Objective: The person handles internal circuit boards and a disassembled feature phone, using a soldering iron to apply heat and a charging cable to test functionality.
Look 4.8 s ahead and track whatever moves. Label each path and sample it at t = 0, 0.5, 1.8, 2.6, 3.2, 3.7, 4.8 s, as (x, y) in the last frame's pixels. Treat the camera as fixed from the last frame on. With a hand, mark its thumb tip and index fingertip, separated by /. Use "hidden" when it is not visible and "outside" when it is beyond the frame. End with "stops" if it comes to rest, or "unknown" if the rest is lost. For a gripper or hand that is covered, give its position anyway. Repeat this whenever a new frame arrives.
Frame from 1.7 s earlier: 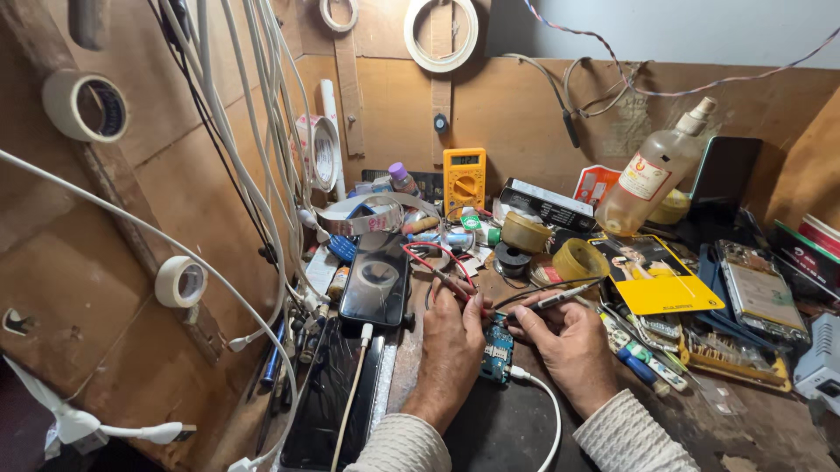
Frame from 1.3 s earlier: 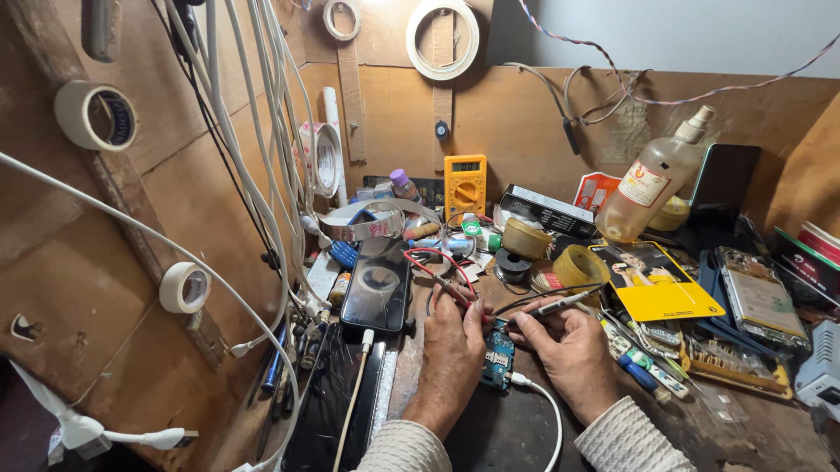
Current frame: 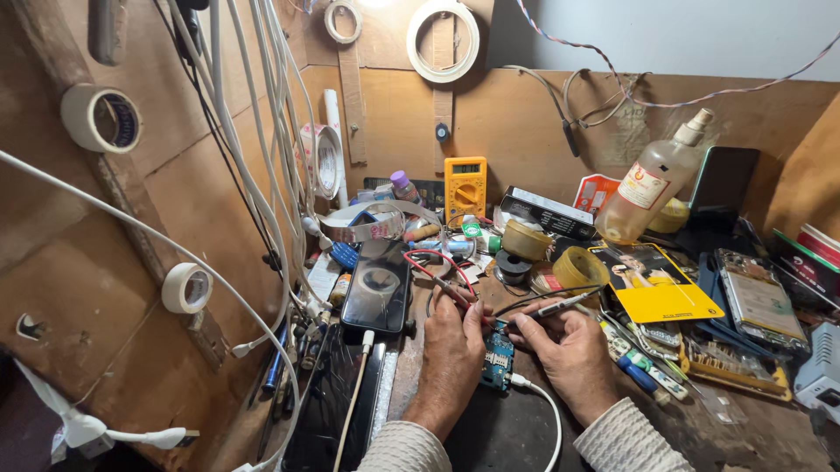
red multimeter probe: (453, 294) (453, 294) (468, 296) (446, 305) (437, 302) stops
gray multimeter probe with black lead: (560, 305) (560, 306) (503, 296) (441, 280) stops
blue circuit board: (497, 357) (497, 357) (497, 357) (497, 357) (504, 345) (506, 328) (510, 325)
white charging cable: (559, 418) (559, 418) (559, 418) (559, 418) (543, 457) (543, 449) (549, 435)
left hand: (476, 303)/(474, 302) (476, 303)/(474, 302) (499, 299)/(487, 308) (458, 307)/(439, 303) (490, 348)/(473, 341) (492, 348)/(490, 336) (498, 343)/(498, 338)

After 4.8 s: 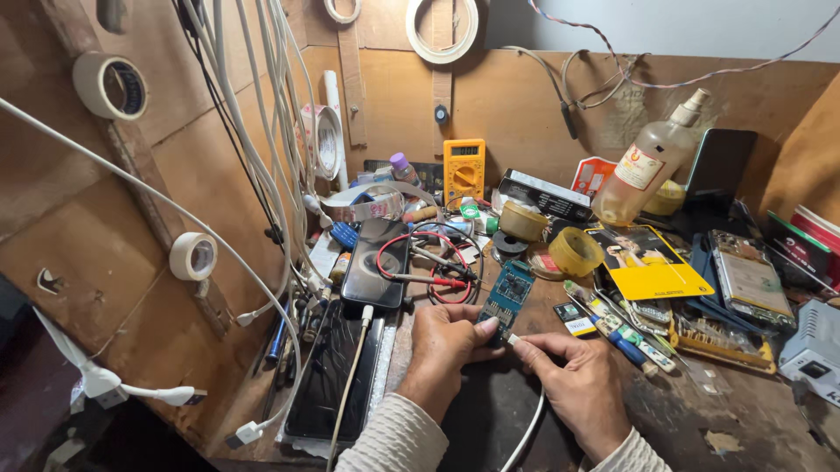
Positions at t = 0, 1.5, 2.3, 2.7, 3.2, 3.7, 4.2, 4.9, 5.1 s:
white charging cable: (541, 404) (536, 382) (425, 397) (402, 427) (393, 430) (388, 430) (389, 425) (460, 401) (460, 402)
black smartphone with cracked screen: (335, 374) (335, 374) (335, 374) (329, 361) (336, 371) (321, 369) (337, 349) (388, 284) (393, 276)
left hand: (493, 319)/(494, 314) (524, 353)/(508, 330) (345, 373)/(350, 340) (361, 371)/(302, 336) (370, 375)/(305, 335) (321, 351)/(285, 324) (325, 338)/(335, 330) (363, 254)/(409, 240) (362, 232)/(408, 223)
right hand: (521, 347)/(520, 345) (533, 335)/(527, 338) (429, 304)/(425, 314) (381, 354)/(386, 371) (373, 357)/(381, 371) (373, 359)/(384, 365) (392, 344)/(388, 355) (469, 323)/(458, 324) (467, 326)/(460, 323)

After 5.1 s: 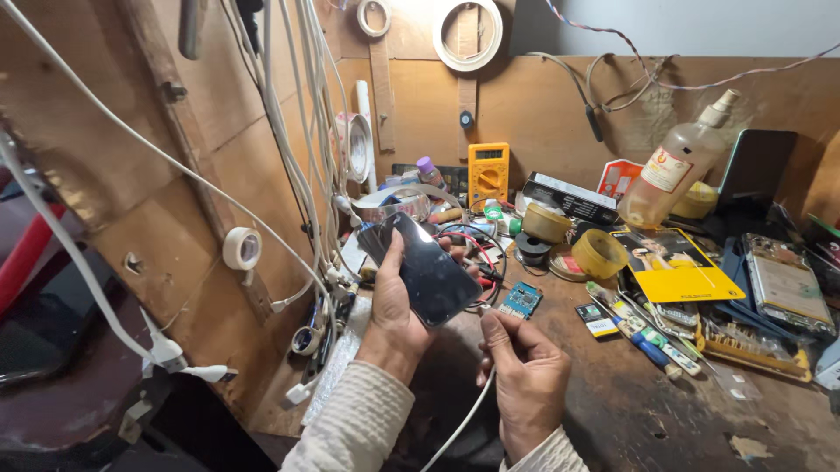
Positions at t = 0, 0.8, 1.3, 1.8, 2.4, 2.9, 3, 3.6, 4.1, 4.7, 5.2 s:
white charging cable: (483, 392) (480, 404) (474, 406) (472, 408) (469, 400) (474, 403) (479, 407) (483, 405) (473, 402) (476, 402) (479, 406)
black smartphone with cracked screen: (420, 269) (427, 276) (419, 272) (417, 276) (420, 271) (425, 274) (425, 272) (430, 271) (414, 265) (431, 275) (444, 269)
left hand: (391, 229)/(435, 221) (398, 241)/(444, 246) (401, 234)/(435, 238) (399, 235)/(439, 247) (397, 232)/(435, 238) (401, 237)/(444, 247) (404, 235)/(437, 239) (417, 233)/(443, 229) (393, 228)/(426, 232) (407, 240)/(436, 243) (430, 230)/(457, 241)
right hand: (491, 320)/(484, 318) (472, 326)/(473, 320) (466, 330)/(467, 325) (462, 332)/(465, 328) (472, 323)/(464, 327) (472, 323)/(462, 335) (472, 324)/(462, 339) (480, 323)/(469, 340) (475, 324)/(463, 329) (475, 324)/(474, 319) (472, 325)/(471, 326)

